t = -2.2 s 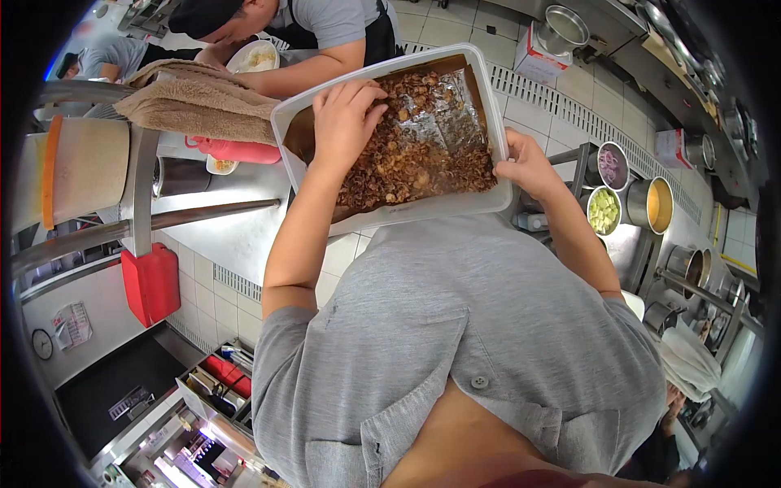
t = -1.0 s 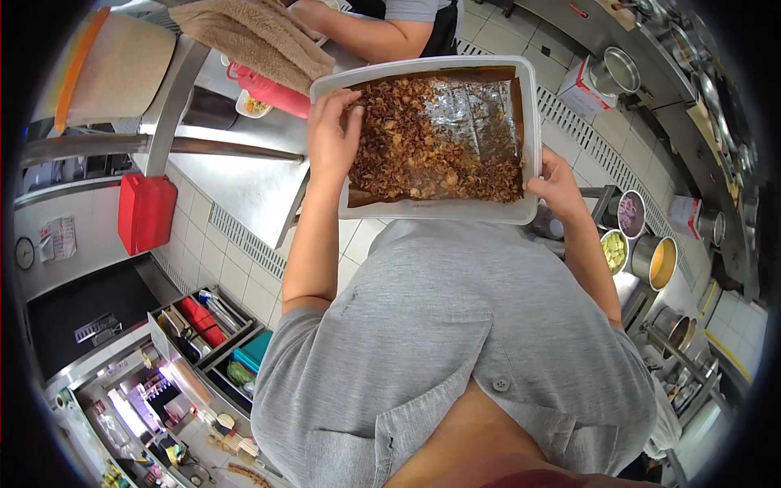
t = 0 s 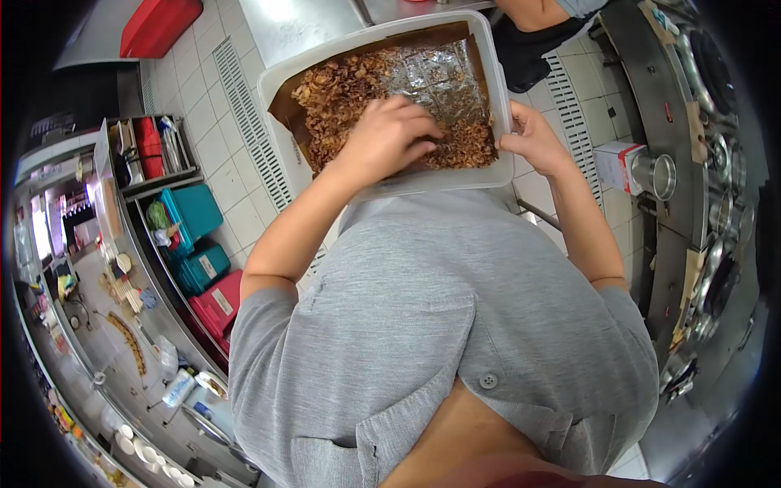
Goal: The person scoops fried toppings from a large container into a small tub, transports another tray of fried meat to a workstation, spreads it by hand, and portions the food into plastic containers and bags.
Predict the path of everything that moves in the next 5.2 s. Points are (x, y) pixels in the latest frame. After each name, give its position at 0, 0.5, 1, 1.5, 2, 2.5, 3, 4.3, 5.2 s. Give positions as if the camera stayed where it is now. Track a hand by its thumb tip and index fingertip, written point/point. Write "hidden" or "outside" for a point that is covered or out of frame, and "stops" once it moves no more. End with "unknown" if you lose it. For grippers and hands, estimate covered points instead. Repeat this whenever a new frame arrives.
large clear plastic tray of fried bits: (388, 107) (263, 134) (189, 193) (157, 210) (151, 243) (146, 279) (144, 289) (159, 312) (159, 313)
left hand: (427, 144)/(431, 132) (294, 166)/(293, 154) (163, 209)/(159, 203) (160, 190)/(158, 177) (136, 213)/(136, 203) (125, 282)/(123, 279) (139, 327)/(139, 330) (151, 321)/(157, 329) (145, 312)/(144, 315)
right hand: (498, 143)/(482, 118) (322, 124)/(309, 110) (194, 160)/(189, 157) (152, 171)/(148, 174) (132, 200)/(131, 206) (127, 247)/(127, 248) (132, 266)/(132, 265) (133, 292)/(138, 286) (129, 280)/(136, 274)

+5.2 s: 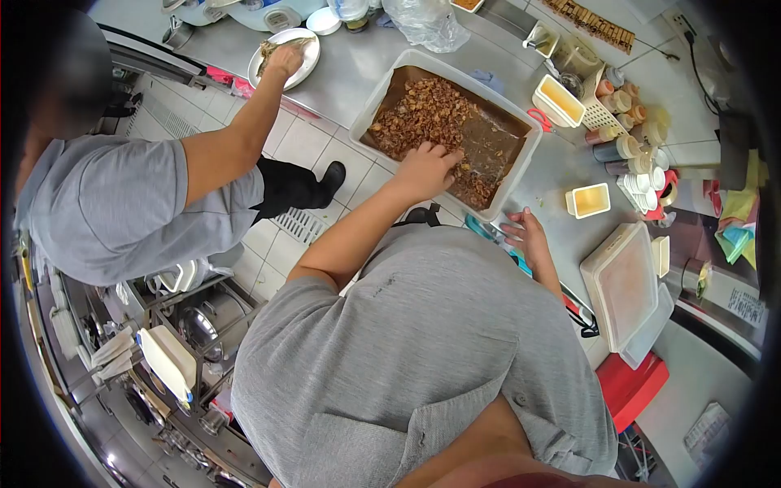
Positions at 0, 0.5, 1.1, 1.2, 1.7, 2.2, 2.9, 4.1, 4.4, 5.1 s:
left hand: (449, 175)/(458, 150) (445, 166)/(455, 149) (447, 151)/(458, 135) (450, 153)/(461, 141) (449, 116)/(462, 112) (447, 163)/(454, 159) (470, 202)/(486, 206) (492, 169)/(501, 157) (495, 164)/(494, 154) (498, 160)/(494, 157)
right hand: (528, 209)/(513, 216) (546, 250)/(542, 247) (520, 275)/(519, 277) (518, 275)/(518, 276) (505, 305)/(505, 305) (496, 316)/(498, 315) (501, 310)/(500, 309) (494, 314)/(493, 314) stops

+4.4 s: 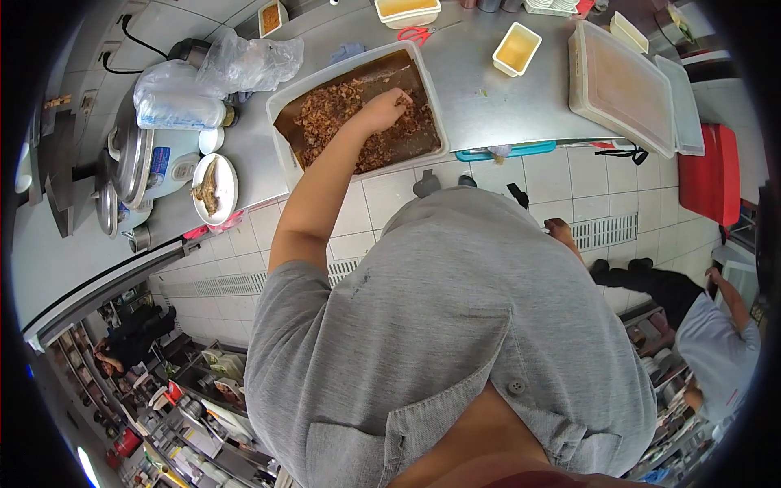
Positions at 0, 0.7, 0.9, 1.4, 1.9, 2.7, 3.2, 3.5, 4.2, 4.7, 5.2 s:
small white rectangular tub: (516, 49) (516, 49) (516, 49) (516, 49) (516, 49) (516, 49) (521, 44) (513, 50) (404, 111) (380, 113) (423, 84)
left hand: (410, 107)/(403, 99) (406, 102)/(404, 102) (406, 101)/(404, 98) (413, 142)/(424, 126) (404, 137)/(406, 105) (411, 122)/(416, 100) (411, 153)/(427, 129) (405, 152)/(419, 140) (379, 99)/(385, 85) (379, 124)/(391, 102) (328, 128)/(325, 115)
right hand: (543, 222)/(544, 221) (543, 219)/(543, 216) (543, 222)/(544, 217) (543, 215)/(543, 214) (542, 218)/(543, 215) (536, 120)/(545, 113) (493, 55)/(537, 53) (506, 72)/(537, 61) (435, 129)/(425, 83) (401, 131)/(389, 88) (442, 118)/(452, 76)

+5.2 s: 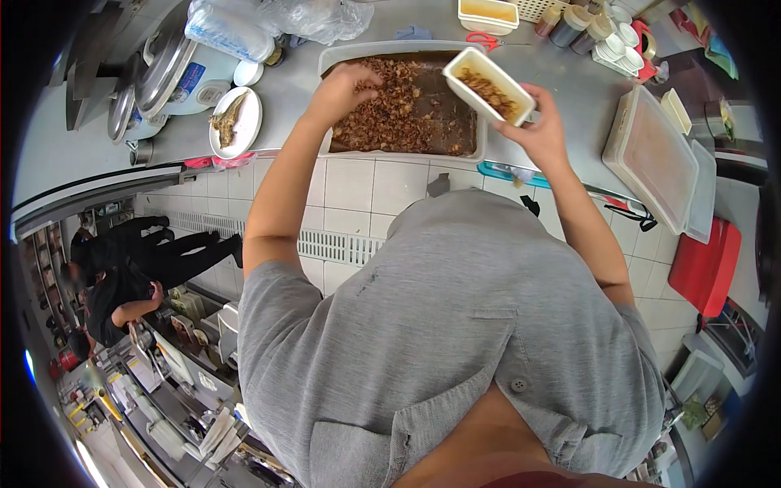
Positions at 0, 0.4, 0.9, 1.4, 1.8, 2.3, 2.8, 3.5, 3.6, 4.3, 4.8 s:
small white rectangular tub: (488, 88) (539, 110) (553, 122) (551, 126) (551, 132) (551, 135) (554, 142) (552, 146) (552, 146) (507, 117) (472, 114)
left hand: (379, 96)/(381, 83) (370, 145)/(404, 124) (362, 101)/(375, 86) (409, 142)/(435, 121) (431, 133)/(451, 131) (428, 129)/(457, 109) (443, 136)/(462, 124) (432, 147)/(463, 134) (431, 147)/(461, 143) (439, 95)/(451, 88) (458, 116)/(475, 108)
right hand: (496, 125)/(518, 91) (541, 143)/(567, 120) (552, 154)/(578, 134) (551, 157)/(577, 139) (550, 161)/(576, 143) (548, 164)/(573, 149) (550, 170)/(576, 155) (549, 174)/(575, 158) (550, 174)/(574, 157) (516, 152)/(534, 115) (484, 142)/(493, 97)

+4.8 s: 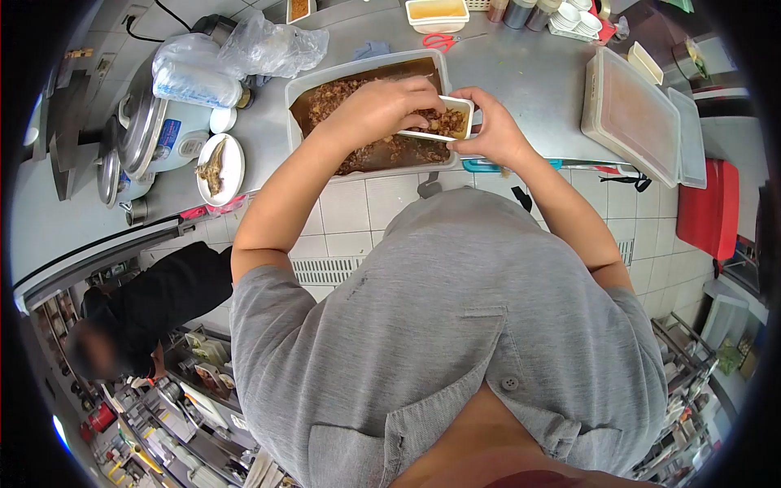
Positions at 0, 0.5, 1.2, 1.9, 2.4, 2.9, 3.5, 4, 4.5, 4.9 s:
small white rectangular tub: (436, 118) (474, 92) (521, 119) (521, 129) (520, 134) (520, 134) (518, 131) (472, 129) (471, 128) (500, 109)
left hand: (422, 124)/(437, 112) (371, 98)/(373, 84) (337, 136)/(341, 129) (409, 151)/(415, 132) (439, 161)/(439, 148) (412, 154)/(433, 142) (392, 141)/(404, 137) (453, 117)/(468, 107) (458, 128)/(469, 113) (410, 124)/(416, 114)
right hand: (454, 143)/(454, 96) (485, 127)/(506, 89) (525, 152)/(548, 125) (524, 160)/(547, 134) (523, 165)/(546, 139) (524, 164)/(548, 138) (522, 162)/(546, 135) (489, 160)/(502, 118) (481, 155)/(495, 114) (504, 141)/(526, 111)

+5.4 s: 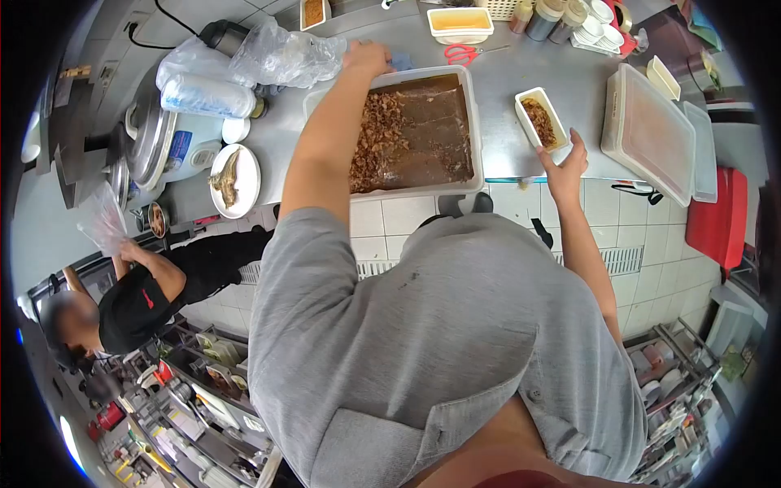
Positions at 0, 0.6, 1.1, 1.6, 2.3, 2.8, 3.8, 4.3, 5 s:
blue cloth: (393, 61) (312, 27) (529, 89) (604, 150) (577, 103) stops
small clear plastic bag: (639, 40) (639, 40) (639, 40) (639, 40) (639, 40) (644, 36) (628, 64) (608, 69) (587, 96)
left hand: (391, 65)/(386, 54) (287, 19)/(284, 14) (575, 140)/(570, 98) (613, 222)/(625, 172) (621, 76)/(612, 79) (596, 106)/(589, 88) (607, 89)/(600, 74) (609, 66)/(603, 59) (568, 91)/(564, 70)
right hand: (539, 150)/(574, 132) (509, 136)/(511, 119) (607, 110)/(552, 71) (643, 158)/(628, 137) (667, 81)/(667, 79) (642, 40)/(645, 38) (669, 58)/(663, 53) (631, 62)/(632, 52) (616, 91)/(620, 88)

